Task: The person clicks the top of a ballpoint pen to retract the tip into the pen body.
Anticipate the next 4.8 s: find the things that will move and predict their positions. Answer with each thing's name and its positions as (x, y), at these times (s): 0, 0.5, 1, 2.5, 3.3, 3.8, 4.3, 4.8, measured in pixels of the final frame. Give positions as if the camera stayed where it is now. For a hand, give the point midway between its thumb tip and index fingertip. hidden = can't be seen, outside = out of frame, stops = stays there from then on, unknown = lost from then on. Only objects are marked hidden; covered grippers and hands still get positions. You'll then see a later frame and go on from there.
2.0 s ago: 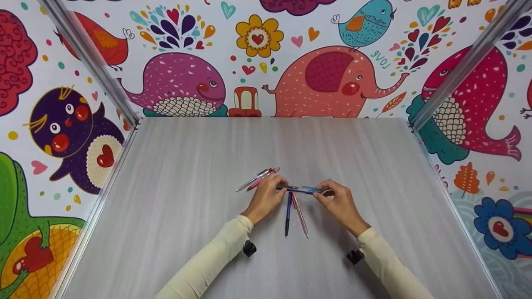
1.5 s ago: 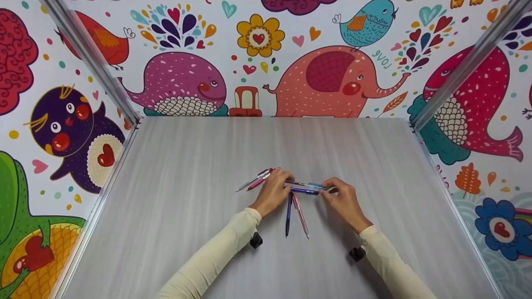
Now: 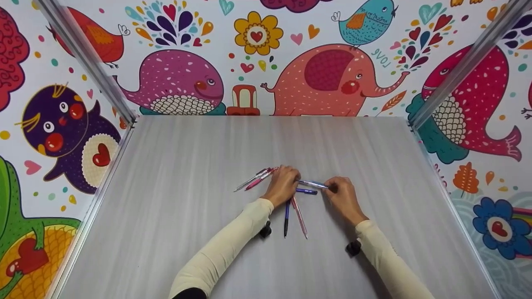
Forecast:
left hand: (298, 184) (297, 183) (294, 182) (283, 205) (286, 219) (287, 223) (284, 224) (277, 224)
right hand: (325, 192) (324, 192) (321, 190) (297, 203) stops

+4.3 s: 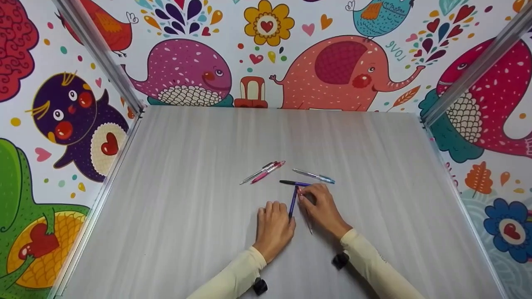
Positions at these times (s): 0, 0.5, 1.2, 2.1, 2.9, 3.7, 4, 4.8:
dark blue pen with black grip: (292, 208) (288, 204) (293, 198) (298, 201) (299, 201) (299, 202) (300, 200) (297, 198)
left hand: (289, 218) (282, 218) (287, 210) (298, 214) (300, 215) (302, 216) (302, 214) (291, 209)
right hand: (299, 199) (301, 199) (305, 188) (300, 187) (297, 190) (297, 191) (301, 189) (307, 192)

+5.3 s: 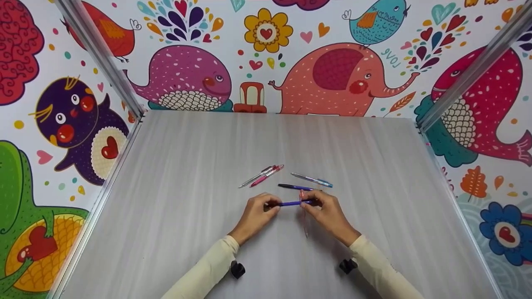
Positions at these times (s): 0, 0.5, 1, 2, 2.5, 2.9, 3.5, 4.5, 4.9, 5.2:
dark blue pen with black grip: (291, 203) (289, 210) (283, 215) (279, 217) (277, 218) stops
left hand: (280, 209) (275, 213) (271, 217) (270, 218) (270, 218) (270, 218) (279, 214) (306, 218) stops
right hand: (300, 207) (296, 217) (291, 224) (290, 225) (292, 225) (292, 224) (304, 214) (308, 207) stops

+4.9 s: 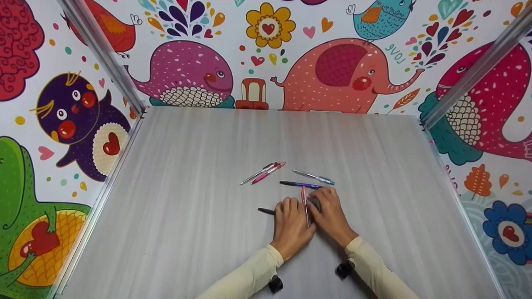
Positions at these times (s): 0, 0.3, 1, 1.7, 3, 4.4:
light pink pen: (306, 208) (306, 204) (305, 205) (307, 190) stops
left hand: (308, 217) (306, 216) (305, 216) (303, 204) (294, 192) (300, 196)
right hand: (309, 203) (308, 204) (311, 198) (319, 184) (315, 180) (313, 180)

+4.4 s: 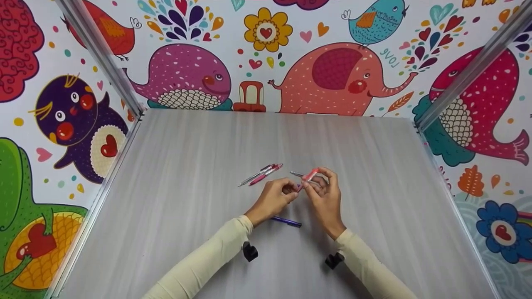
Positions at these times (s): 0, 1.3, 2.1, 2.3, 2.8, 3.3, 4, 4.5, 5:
light pink pen: (305, 179) (304, 182) (304, 181) (304, 181) (304, 183) (302, 184) (300, 191) stops
left hand: (298, 196) (297, 197) (297, 198) (298, 199) (299, 200) (299, 202) (301, 204) (302, 205) (301, 209)
right hand: (310, 180) (308, 181) (309, 180) (309, 181) (308, 180) (306, 179) (300, 185) (298, 190) (304, 185)

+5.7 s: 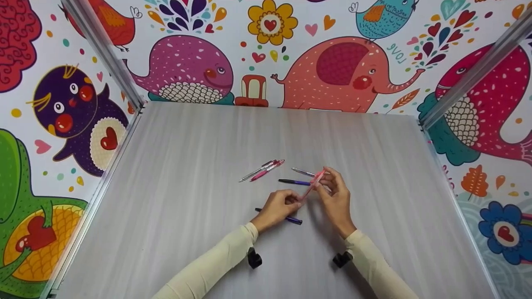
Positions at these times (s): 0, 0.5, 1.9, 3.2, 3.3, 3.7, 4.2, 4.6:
light pink pen: (310, 189) (310, 189) (301, 196) stops
left hand: (301, 207) (294, 200) (285, 201) (262, 180) stops
right hand: (319, 180) (326, 188) (319, 200) (306, 195) (305, 194) (302, 192) (300, 186) (300, 180)

